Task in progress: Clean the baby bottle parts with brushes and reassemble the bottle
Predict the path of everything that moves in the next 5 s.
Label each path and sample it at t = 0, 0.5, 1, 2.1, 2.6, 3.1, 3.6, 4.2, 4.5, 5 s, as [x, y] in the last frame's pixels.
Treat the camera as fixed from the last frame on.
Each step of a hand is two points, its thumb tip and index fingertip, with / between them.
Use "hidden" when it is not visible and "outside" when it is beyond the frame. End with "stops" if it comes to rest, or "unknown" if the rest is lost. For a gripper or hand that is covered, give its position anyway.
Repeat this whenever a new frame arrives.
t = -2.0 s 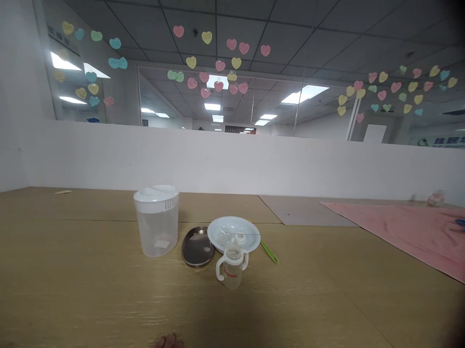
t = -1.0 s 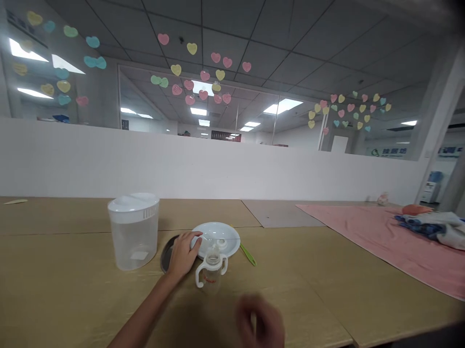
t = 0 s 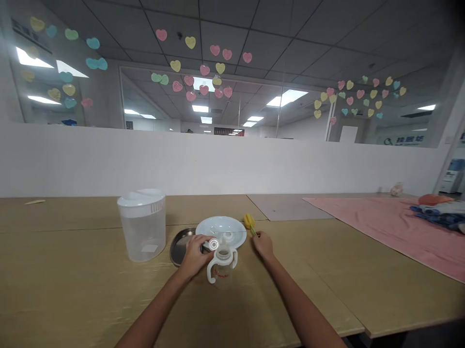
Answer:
yellow sponge brush with green handle: [252, 229] [238, 213] [226, 231] [232, 220] [224, 231] [226, 232] [227, 225] [221, 234] stops
clear dome bottle cap: [211, 245] [202, 237] [188, 230] [190, 238] [198, 241] [206, 243] [197, 234] [193, 232] [199, 232] [199, 233]
left hand: [217, 249]/[215, 239] [209, 239]/[205, 227] [194, 226]/[181, 219] [193, 237]/[193, 237] [203, 237]/[203, 237] [213, 245]/[212, 247] [204, 236]/[203, 234] [197, 238]/[194, 223] [199, 239]/[203, 226] [196, 239]/[198, 222]
right hand: [256, 235]/[254, 234] [248, 229]/[244, 220] [244, 238]/[245, 242] [246, 230]/[243, 229] [240, 236]/[237, 235] [241, 237]/[240, 238] [242, 232]/[240, 232] [241, 231]/[244, 242] [244, 228]/[247, 241] [246, 228]/[248, 240]

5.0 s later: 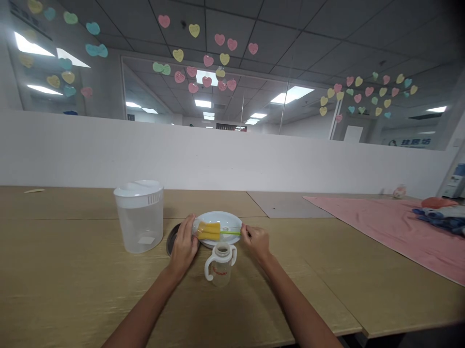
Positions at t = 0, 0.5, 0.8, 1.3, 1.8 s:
yellow sponge brush with green handle: [221, 232] [224, 229] [221, 236] [231, 213] [230, 218]
clear dome bottle cap: [197, 228] [203, 229] [202, 237] [182, 230] [185, 231]
left hand: [193, 234]/[195, 216] [202, 235]/[202, 221] [204, 239]/[205, 226] [183, 232]/[179, 222] [182, 234]/[182, 223]

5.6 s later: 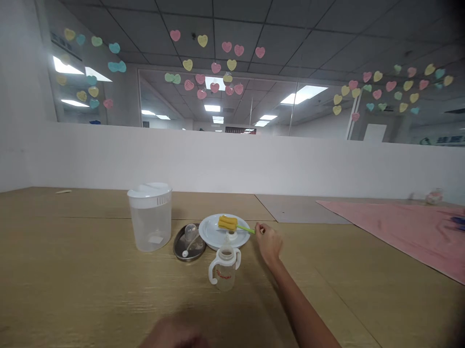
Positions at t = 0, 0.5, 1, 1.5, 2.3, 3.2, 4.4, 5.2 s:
yellow sponge brush with green handle: [238, 227] [241, 218] [235, 228] [239, 223] [245, 228] [230, 235] [237, 229] [239, 232]
left hand: [189, 302]/[191, 307] [228, 238]/[225, 239] [183, 230]/[184, 229] [186, 233]/[187, 234] [186, 236]/[188, 236] [200, 239]/[205, 232] [208, 244]/[211, 239] [208, 245]/[211, 239]
right hand: [259, 225]/[258, 231] [261, 222]/[257, 229] [256, 225]/[253, 234] [254, 224]/[258, 237] [256, 225]/[264, 234] [247, 230]/[250, 240] [252, 227]/[255, 237] [253, 226]/[255, 236]

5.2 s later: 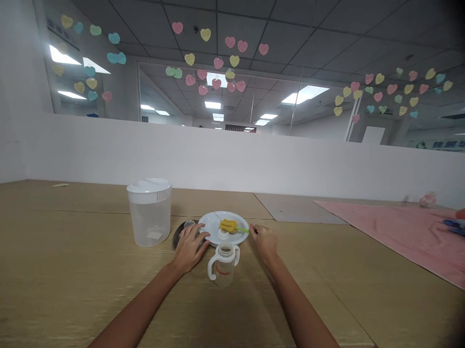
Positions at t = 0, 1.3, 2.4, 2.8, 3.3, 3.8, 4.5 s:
yellow sponge brush with green handle: [238, 229] [228, 233] [231, 235] [230, 234] [236, 226] [235, 230] [232, 228]
white bottle collar ring: [226, 234] [208, 232] [207, 234] [208, 232] [216, 238] [216, 238] [213, 233]
left hand: [207, 241]/[210, 236] [219, 243]/[216, 239] [214, 244]/[216, 239] [216, 246]/[219, 240] [215, 247]/[215, 243] [214, 247]/[214, 242] [215, 244]/[215, 239]
right hand: [252, 224]/[253, 233] [249, 231]/[250, 241] [252, 231]/[253, 241] [251, 234]/[252, 243] [258, 226]/[256, 235] [255, 226]/[255, 232] [252, 224]/[252, 235]

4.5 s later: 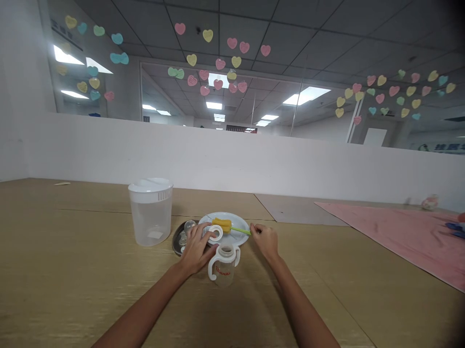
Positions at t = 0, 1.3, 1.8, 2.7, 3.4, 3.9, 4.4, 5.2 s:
yellow sponge brush with green handle: [232, 228] [235, 227] [236, 227] [240, 222] [227, 230] [222, 227] [234, 233] [252, 241]
baby bottle with white handles: [225, 265] [225, 265] [225, 265] [208, 235] [193, 229] [191, 226] [200, 232] [226, 262]
white bottle collar ring: [214, 233] [185, 237] [184, 236] hidden hidden hidden hidden hidden
left hand: [216, 244]/[216, 239] [184, 234]/[190, 225] [189, 231]/[192, 225] [210, 237]/[203, 221] [196, 235]/[209, 221] [201, 230]/[214, 222] [200, 231]/[192, 217] [199, 231]/[202, 228]
right hand: [253, 224]/[253, 235] [255, 225]/[255, 233] [256, 225]/[256, 233] [252, 223]/[255, 238] [245, 230]/[252, 242] [242, 226]/[247, 237] unknown

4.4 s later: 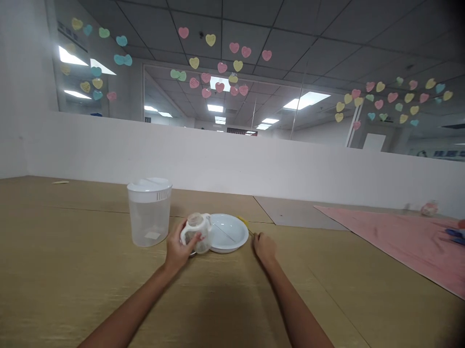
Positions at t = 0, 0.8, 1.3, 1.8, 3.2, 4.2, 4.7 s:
yellow sponge brush with green handle: [233, 235] [251, 244] [251, 244] [251, 244] [251, 244] hidden hidden
baby bottle with white handles: [198, 234] [224, 264] stops
thin wire straw brush: [227, 234] [227, 234] [227, 234] [221, 212] [232, 207] [212, 208] [216, 205]
left hand: [198, 233]/[191, 218] [197, 233]/[200, 229] [197, 238]/[193, 243] [197, 238]/[194, 245] [205, 238]/[209, 228] stops

